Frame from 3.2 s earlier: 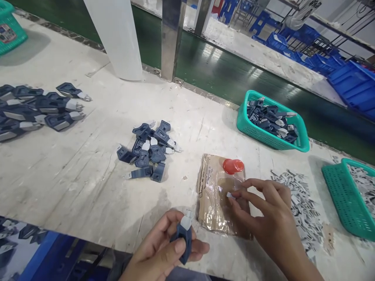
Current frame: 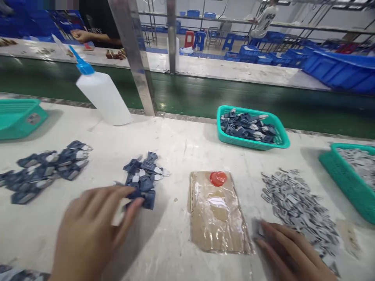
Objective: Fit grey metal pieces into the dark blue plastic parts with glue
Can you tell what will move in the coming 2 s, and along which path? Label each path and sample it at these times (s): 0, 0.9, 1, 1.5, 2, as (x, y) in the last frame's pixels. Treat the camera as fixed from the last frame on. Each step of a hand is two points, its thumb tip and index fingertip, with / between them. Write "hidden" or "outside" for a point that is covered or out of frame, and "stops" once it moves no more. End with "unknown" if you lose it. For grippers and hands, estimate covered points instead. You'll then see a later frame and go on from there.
dark blue plastic part with white tip: (146, 199) (150, 208) (152, 219) (165, 248) (186, 258)
small grey metal piece: hidden (235, 214) (226, 209) (221, 210) (222, 206)
left hand: (132, 200)/(128, 188) (152, 210)/(151, 192) (152, 217)/(148, 198) (164, 238)/(164, 225) (180, 249)/(177, 236)

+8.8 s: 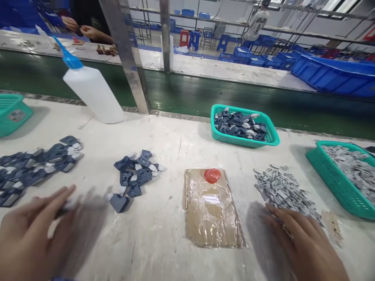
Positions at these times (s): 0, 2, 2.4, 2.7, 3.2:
dark blue plastic part with white tip: (118, 202) hidden (178, 256) (181, 256) (190, 255)
small grey metal piece: hidden (218, 203) (217, 202) (216, 203) (219, 233)
right hand: (268, 226)/(262, 210) (223, 204)/(221, 203) (225, 204)/(222, 203) (226, 204)/(225, 203) (226, 234)/(221, 229)

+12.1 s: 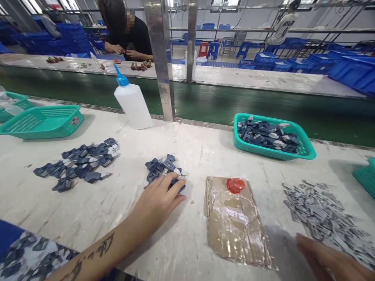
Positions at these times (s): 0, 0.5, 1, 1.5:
dark blue plastic part with white tip: (178, 184) (181, 213) (185, 259) (189, 258)
small grey metal piece: hidden (292, 243) (271, 236) (237, 212)

